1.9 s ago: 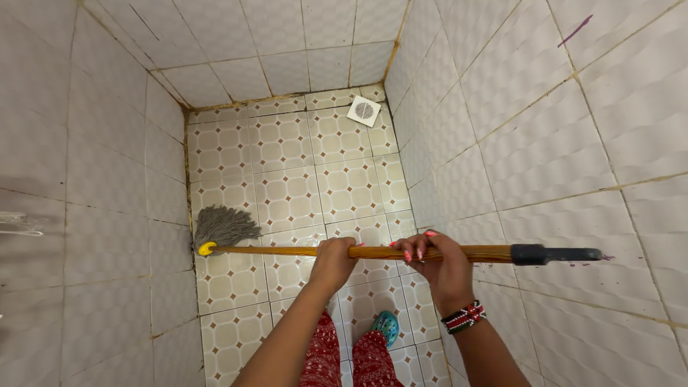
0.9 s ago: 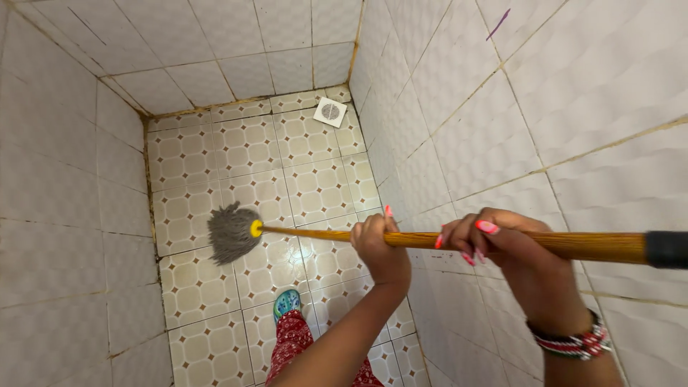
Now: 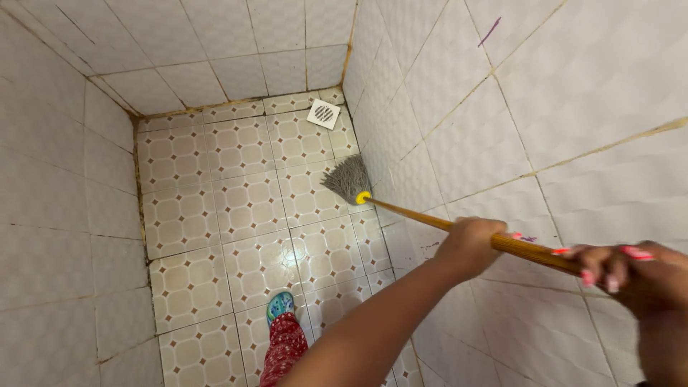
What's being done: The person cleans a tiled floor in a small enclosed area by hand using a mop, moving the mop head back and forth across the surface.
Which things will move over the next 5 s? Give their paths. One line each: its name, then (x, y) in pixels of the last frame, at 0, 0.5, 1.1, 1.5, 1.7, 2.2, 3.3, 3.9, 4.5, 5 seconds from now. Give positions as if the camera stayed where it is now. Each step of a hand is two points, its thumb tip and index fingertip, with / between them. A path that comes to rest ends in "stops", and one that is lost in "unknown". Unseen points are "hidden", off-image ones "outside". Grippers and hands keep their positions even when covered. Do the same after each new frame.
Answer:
string mop with wooden handle: (439, 224) (429, 239) (313, 225) (253, 249) (260, 257) (317, 239) (440, 231) (434, 244) (336, 280) (246, 326)
left hand: (506, 240)/(492, 249) (493, 259)/(484, 262) (367, 231)/(363, 232) (306, 245)/(302, 250) (317, 242)/(313, 253) (373, 220)/(367, 238) (506, 244)/(488, 248) (498, 259)/(490, 267) (401, 285)/(396, 284) (316, 318)/(312, 314)
right hand: (618, 237)/(600, 255) (648, 251)/(621, 273) (454, 218)/(441, 236) (373, 235)/(365, 253) (385, 235)/(375, 257) (467, 229)/(457, 258) (650, 236)/(629, 265) (639, 258)/(617, 282) (516, 286)/(497, 309) (382, 316)/(370, 341)

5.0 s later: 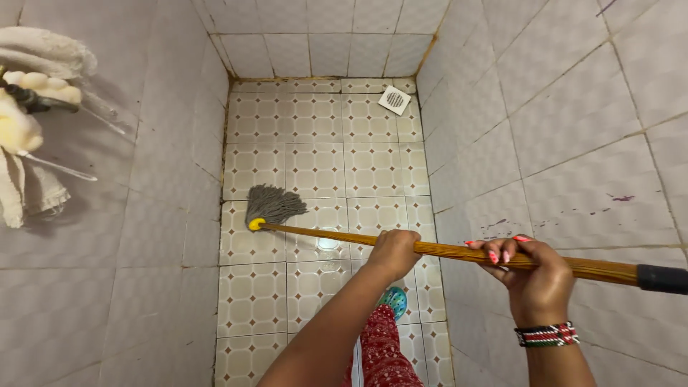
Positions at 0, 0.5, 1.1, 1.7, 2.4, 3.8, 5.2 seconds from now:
string mop with wooden handle: (369, 240) (330, 250) (334, 268) (413, 260) (507, 258) (583, 299) (553, 304)
left hand: (420, 254)/(416, 251) (381, 256)/(377, 256) (387, 253)/(380, 265) (468, 239)/(460, 260) (573, 248)/(559, 270) (674, 341)/(650, 339) (653, 347)/(640, 337)
right hand: (525, 237)/(511, 254) (468, 240)/(446, 244) (433, 258)/(433, 290) (540, 272)/(546, 306) (662, 287)/(663, 327) outside outside

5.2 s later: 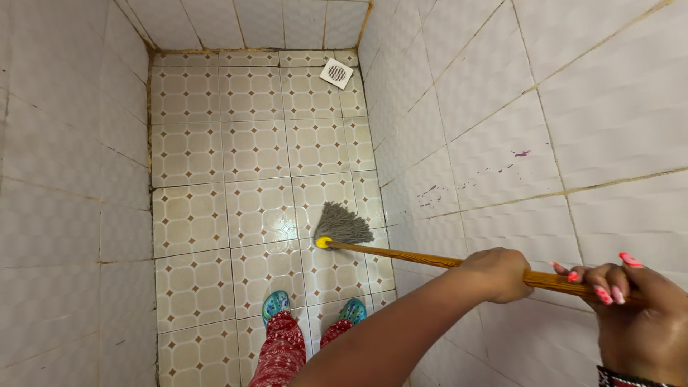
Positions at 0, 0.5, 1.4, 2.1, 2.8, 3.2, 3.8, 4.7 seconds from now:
string mop with wooden handle: (449, 263) (413, 258) (297, 259) (281, 263) (355, 247) (406, 232) (463, 222) (471, 265)
left hand: (528, 293)/(521, 286) (477, 279)/(471, 277) (350, 268)/(345, 265) (331, 254)/(334, 254) (416, 224)/(412, 243) (473, 218)/(463, 237) (542, 233)/(517, 246) (548, 298)/(538, 300)
right hand: (633, 261)/(630, 301) (572, 251)/(571, 277) (402, 244)/(396, 266) (374, 228)/(371, 250) (480, 216)/(480, 247) (553, 210)/(546, 247) (611, 226)/(601, 260) (650, 286)/(638, 313)

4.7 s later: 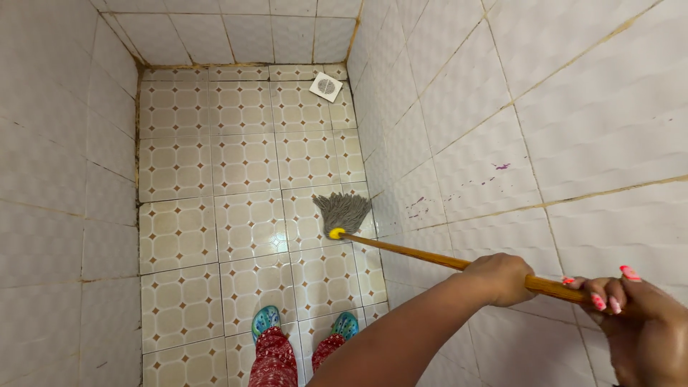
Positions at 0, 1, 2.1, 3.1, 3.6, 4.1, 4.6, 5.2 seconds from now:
string mop with wooden handle: (457, 264) (336, 233) (206, 240) (297, 218) (366, 212) (421, 230) (439, 244) (412, 254)
left hand: (535, 294)/(525, 297) (394, 246)/(391, 247) (268, 231)/(262, 239) (367, 196)/(357, 216) (441, 200)/(422, 221) (498, 242)/(495, 244) (522, 266)/(509, 270) (482, 280)/(474, 278)
right hand: (631, 276)/(620, 305) (450, 232)/(446, 252) (287, 213)/(283, 236) (392, 179)/(391, 219) (471, 188)/(465, 230) (526, 204)/(518, 239) (591, 235)/(578, 273) (560, 260)/(550, 282)

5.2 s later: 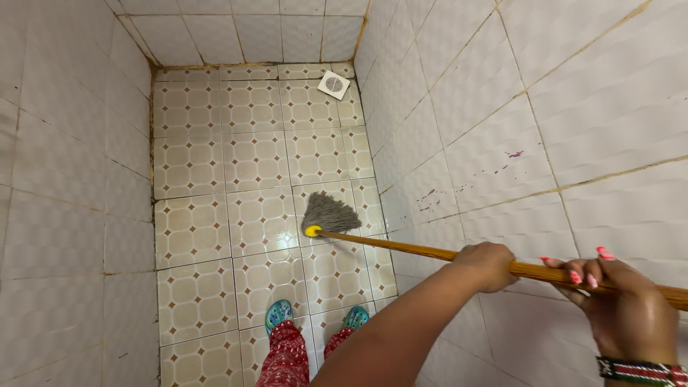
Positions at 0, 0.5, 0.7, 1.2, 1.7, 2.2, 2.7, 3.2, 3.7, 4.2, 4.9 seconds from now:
string mop with wooden handle: (445, 255) (372, 240) (334, 235) (231, 244) (239, 248) (308, 242) (403, 230) (469, 228) (485, 232) (492, 249) (445, 266)
left hand: (516, 280)/(507, 279) (437, 255)/(429, 254) (397, 248)/(391, 246) (289, 245)/(291, 245) (302, 247)/(296, 249) (371, 235)/(358, 242) (464, 231)/(452, 238) (525, 237)/(512, 243) (541, 252)/(528, 253) (557, 273)/(543, 266) (523, 286)/(504, 284)
right hand: (605, 258)/(597, 280) (498, 228)/(493, 254) (445, 224)/(441, 245) (313, 219)/(310, 240) (320, 217)/(319, 241) (404, 216)/(408, 241) (528, 211)/(529, 247) (609, 215)/(606, 255) (620, 235)/(607, 267) (642, 256)/(635, 282) (597, 263)/(587, 292)

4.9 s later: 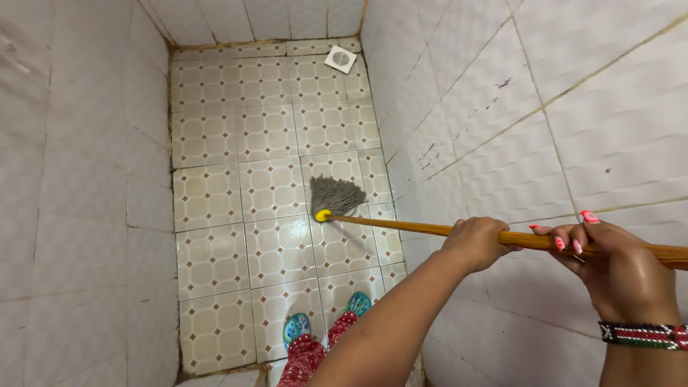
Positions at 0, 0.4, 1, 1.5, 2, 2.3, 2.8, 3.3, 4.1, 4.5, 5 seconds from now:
string mop with wooden handle: (441, 230) (364, 244) (238, 260) (239, 268) (290, 262) (332, 258) (401, 250) (457, 254) (476, 271) (466, 270) (418, 266)
left hand: (520, 250)/(501, 249) (436, 255)/(423, 251) (301, 257)/(297, 255) (297, 264)/(290, 266) (357, 243)/(344, 255) (403, 238)/(385, 255) (474, 246)/(459, 252) (528, 263)/(512, 266) (569, 300)/(548, 294) (557, 307)/(532, 300) (495, 297)/(479, 291)
right hand: (596, 219)/(583, 247) (485, 221)/(478, 250) (322, 234)/(318, 254) (316, 240)/(315, 263) (378, 227)/(384, 258) (437, 229)/(443, 265) (534, 232)/(535, 272) (601, 262)/(584, 300) (634, 280)/(631, 318) (635, 284)/(620, 310) (563, 270)/(548, 297)

